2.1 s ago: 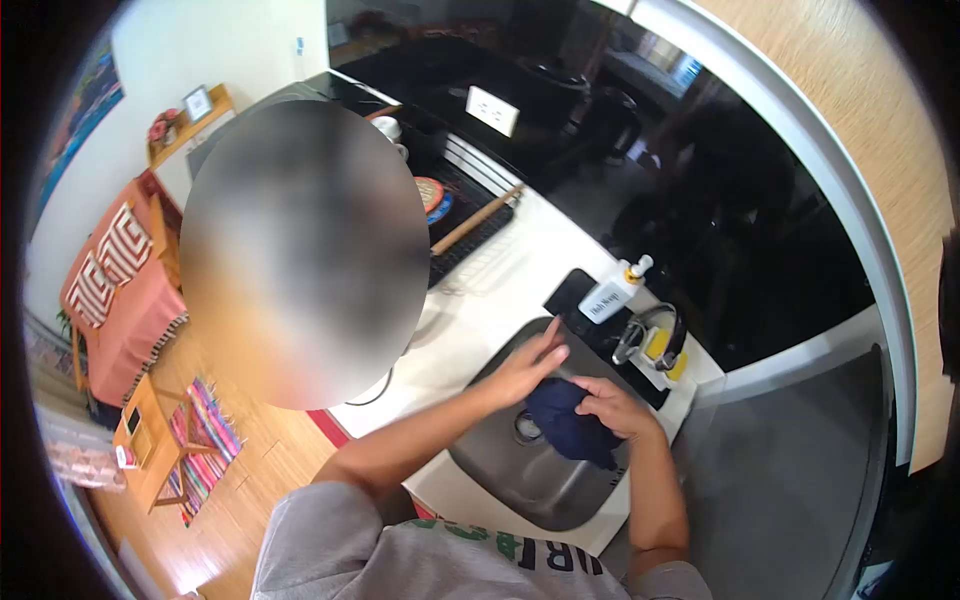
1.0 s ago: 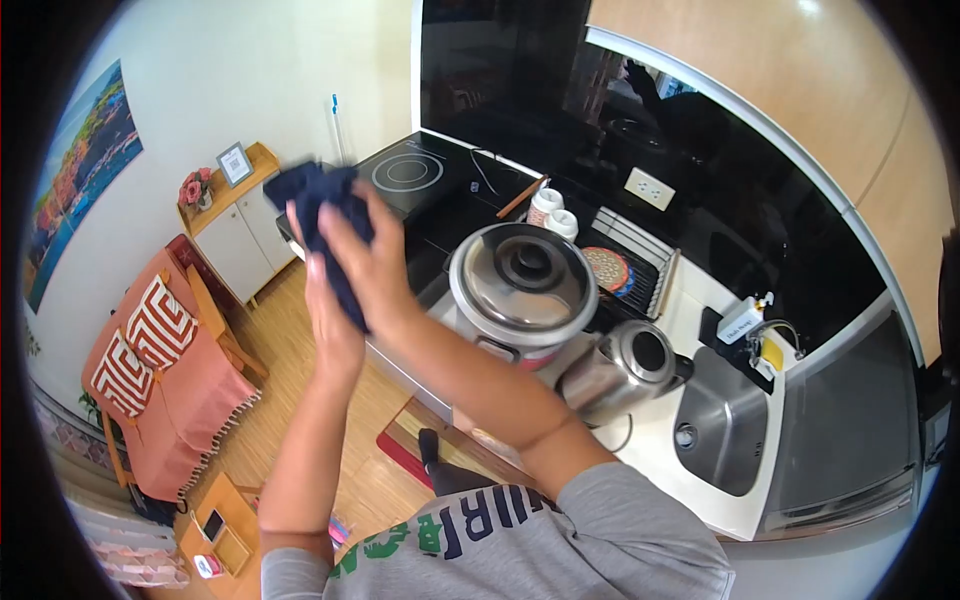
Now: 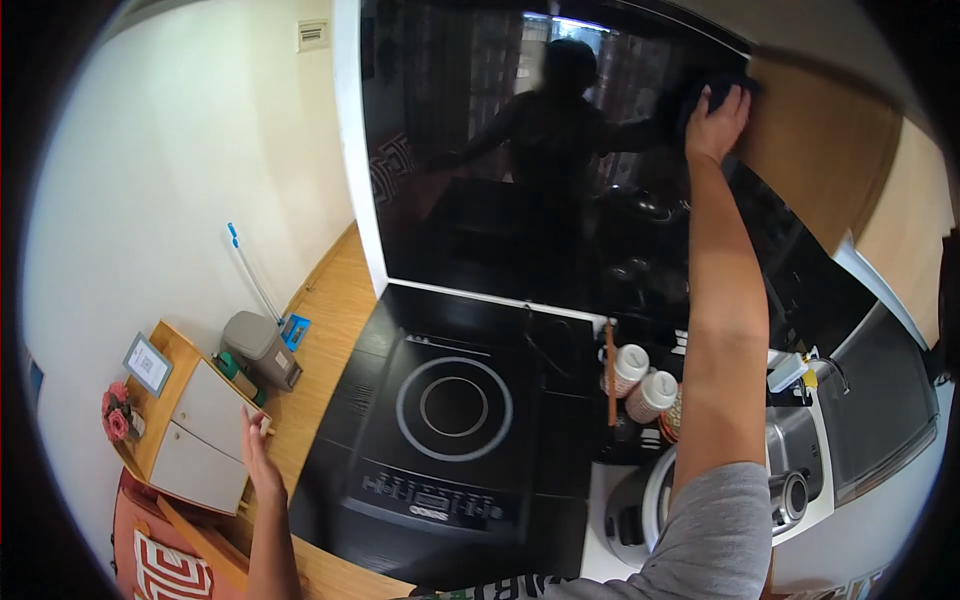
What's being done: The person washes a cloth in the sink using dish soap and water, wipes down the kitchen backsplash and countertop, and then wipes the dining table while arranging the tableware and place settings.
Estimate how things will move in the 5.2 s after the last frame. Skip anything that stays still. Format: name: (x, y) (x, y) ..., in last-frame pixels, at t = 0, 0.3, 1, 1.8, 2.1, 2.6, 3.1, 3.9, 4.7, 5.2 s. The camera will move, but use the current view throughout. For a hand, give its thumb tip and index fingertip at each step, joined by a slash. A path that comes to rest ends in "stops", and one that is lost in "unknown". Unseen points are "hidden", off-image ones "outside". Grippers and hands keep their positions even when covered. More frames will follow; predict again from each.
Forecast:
dark navy cloth: (714, 99) (618, 63) (529, 68) (463, 156) (383, 157) (705, 270) (386, 232) (616, 283) (321, 69) (376, 246)
left hand: (250, 429)/(241, 408) (196, 467)/(193, 458) (264, 413)/(266, 403) (285, 424)/(290, 416) (292, 422)/(296, 415) (294, 422)/(299, 416) (295, 422)/(301, 412) (296, 423)/(297, 415) (302, 432)/(301, 417) (269, 441)/(271, 425)
right hand: (705, 86)/(734, 85) (597, 37)/(637, 35) (527, 82)/(532, 49) (434, 152)/(442, 132) (382, 169)/(369, 142) (692, 255)/(715, 258) (379, 242)/(364, 221) (606, 302)/(587, 298) (327, 60)/(313, 46) (376, 253)/(364, 248)

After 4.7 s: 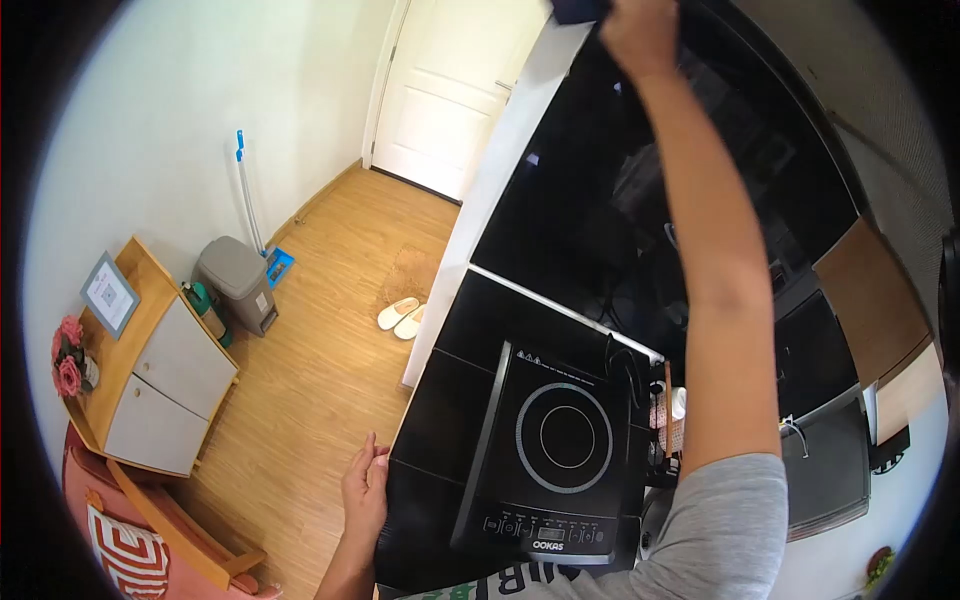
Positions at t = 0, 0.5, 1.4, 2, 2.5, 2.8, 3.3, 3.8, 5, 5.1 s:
dark navy cloth: (582, 11) (487, 231) outside outside outside outside outside outside outside outside
left hand: (381, 460)/(371, 435) (332, 472)/(326, 445) (341, 554)/(329, 505) outside outside outside outside outside outside outside
right hand: (601, 9)/outside (485, 239)/(469, 227) outside outside outside outside outside outside outside outside

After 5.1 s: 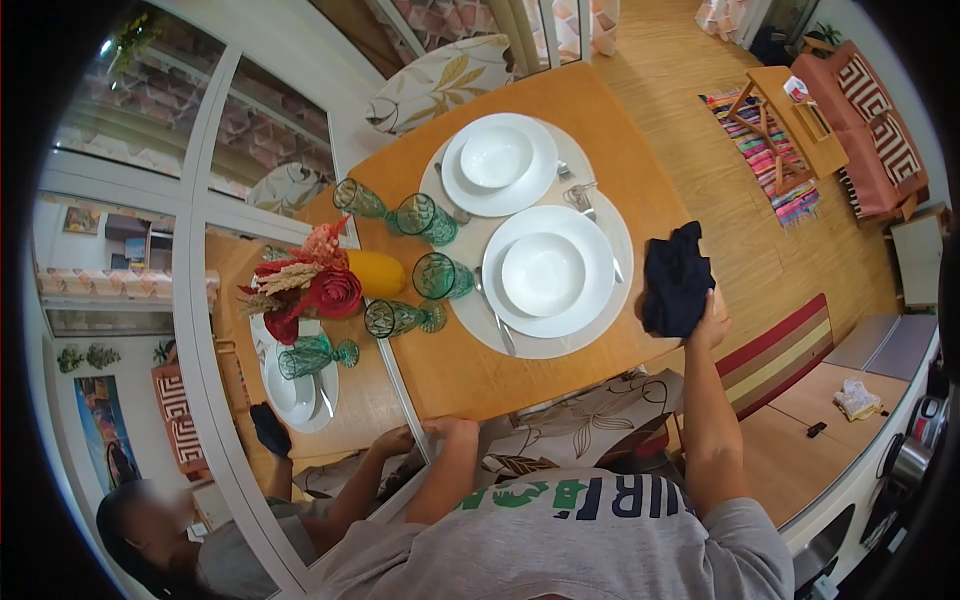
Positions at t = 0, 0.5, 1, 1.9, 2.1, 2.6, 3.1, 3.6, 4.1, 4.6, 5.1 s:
dark navy cloth: (675, 282) (670, 279) (675, 277) (674, 267) (666, 261) (654, 243) stops
green stemmed glass: (402, 318) (402, 318) (402, 318) (402, 318) (402, 318) (405, 319) (403, 331) (401, 340) (431, 373) stops
green glass tumbler: (426, 219) (426, 219) (426, 219) (426, 219) (426, 219) (426, 219) (427, 216) (447, 192) (590, 92) (586, 100) (586, 99)
green glass tumbler: (441, 276) (441, 276) (441, 276) (441, 276) (441, 276) (441, 276) (442, 276) (464, 247) (611, 125) stops
left hand: (415, 441)/(425, 434) (420, 423)/(428, 418) (442, 420)/(463, 415) (501, 344)/(498, 337) (497, 350)/(485, 337) (433, 306)/(404, 297) (434, 310)/(414, 302) (425, 321)/(415, 314) (456, 358)/(436, 344) (377, 413)/(371, 399) (378, 298)/(355, 292)
right hand: (708, 288)/(720, 310) (704, 285)/(713, 305) (696, 335)/(708, 338) (650, 280)/(665, 249) (642, 273)/(656, 238) (431, 253)/(410, 221) (436, 252)/(436, 249) (458, 230)/(460, 222) (600, 114)/(596, 103) (606, 118)/(600, 113) (387, 197)/(363, 174)

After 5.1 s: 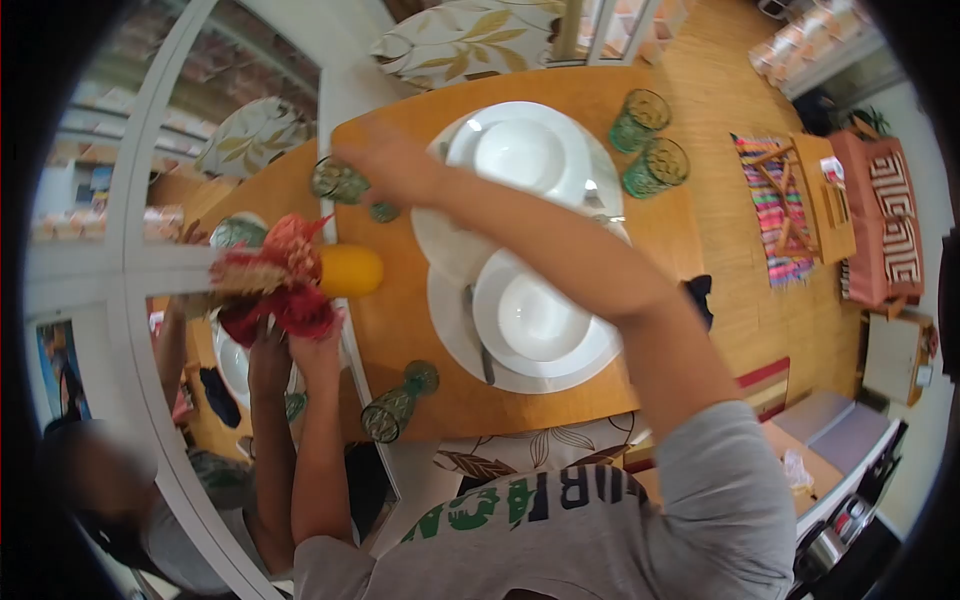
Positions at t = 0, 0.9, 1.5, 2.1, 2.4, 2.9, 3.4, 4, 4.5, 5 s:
dark navy cloth: (699, 300) (699, 300) (679, 344) (381, 280) (362, 178) (379, 290) (600, 365) (668, 369) (556, 415) (446, 424)
green stemmed glass: (398, 405) (398, 405) (398, 405) (398, 405) (398, 405) (398, 405) (398, 405) (398, 405) (396, 407) (348, 380)
green stemmed glass: (348, 184) (702, 230) (692, 225) stops
yellow vase with red flowers: (327, 274) (343, 271) (393, 151) (219, 444) (247, 420) (218, 348) (322, 266) stops
left hand: (345, 313)/(319, 298) (359, 276)/(325, 260) (447, 234)/(408, 186) (294, 419)/(264, 377) (282, 402)/(259, 363) (223, 379)/(193, 336) (337, 259)/(304, 250) (342, 261)/(300, 252) (431, 402)/(384, 372) (387, 361)/(343, 339)
right hand: (374, 190)/(348, 155) (696, 238)/(715, 241) (668, 307)/(714, 281) (392, 313)/(376, 284) (347, 189)/(345, 161) (366, 302)/(352, 282) (619, 349)/(613, 325) (691, 353)/(690, 341) (566, 417)/(574, 387) (451, 442)/(429, 434)

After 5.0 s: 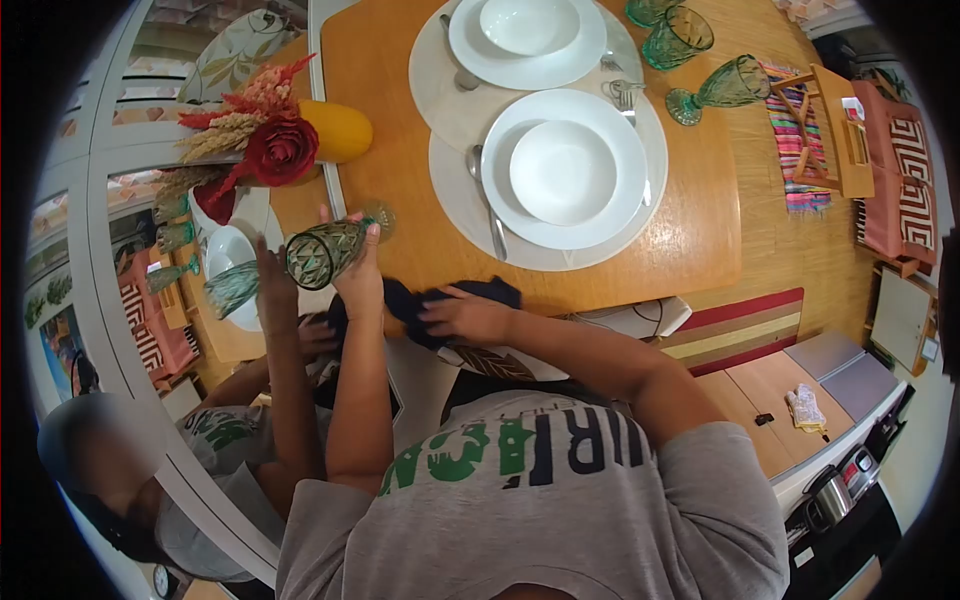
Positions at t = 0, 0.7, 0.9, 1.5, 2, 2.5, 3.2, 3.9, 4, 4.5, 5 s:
dark navy cloth: (450, 312) (672, 236) stops
green stemmed glass: (330, 249) (360, 241) (359, 242) (369, 253) stops
green stemmed glass: (723, 87) (723, 87) (723, 87) outside (315, 43) (306, 25) (317, 28) stops
green glass tumbler: (651, 9) (651, 9) (651, 9) (651, 9) (651, 9) (651, 9) outside (362, 71) stops
left hand: (378, 227)/(327, 210) (399, 232)/(351, 218) (401, 235)/(361, 221) (402, 237)/(371, 220) stops
right hand: (456, 332)/(431, 323) (665, 196)/(677, 142) (674, 47)/outside outside (306, 41)/(280, 19) (297, 23)/outside outside (357, 91)/(339, 56) (359, 95)/(346, 60) (491, 27)/outside (671, 53)/(691, 11)

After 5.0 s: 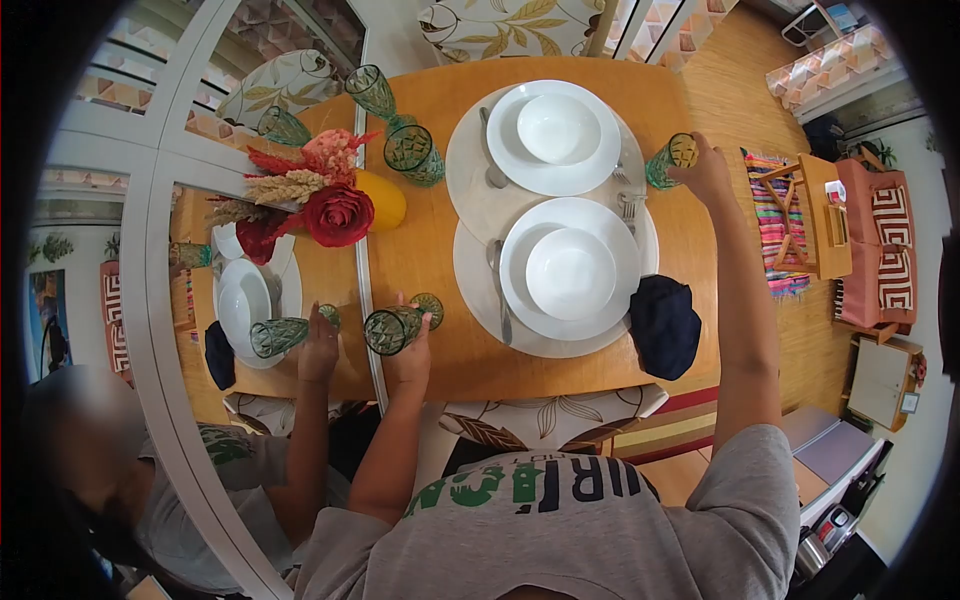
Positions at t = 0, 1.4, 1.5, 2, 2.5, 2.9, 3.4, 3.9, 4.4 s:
dark navy cloth: (663, 327) (663, 327) (663, 327) (663, 327) (663, 327) (663, 327) (663, 327) (663, 327) (694, 319)
green stemmed glass: (377, 97) (356, 99) stops
green glass tumbler: (672, 160) (414, 234) stops
round placemat with white plate, bowl and cutlery: (566, 271) (566, 271) (566, 271) (572, 264) (574, 272) (571, 271) (577, 269) (602, 268) (602, 266)
round placemat with white plate, bowl and cutlery: (550, 136) (550, 136) (550, 136) (553, 138) (556, 138) (556, 137) (563, 136) (590, 136) (589, 136)
left hand: (430, 315)/(401, 295) (415, 308)/(383, 296) (416, 313)/(383, 301) (496, 272)/(479, 251) (494, 241)/(476, 230) (499, 245)/(481, 234) (514, 247)/(489, 234) (549, 243)/(518, 230) (525, 298)/(516, 269)
right hand: (673, 173)/(695, 133) (351, 120)/(360, 78) (353, 119)/(364, 75) (666, 187)/(662, 194) (647, 188)/(646, 199) (645, 200)/(647, 205) (645, 197)/(652, 202) (668, 200)/(675, 205) (678, 306)/(691, 282)

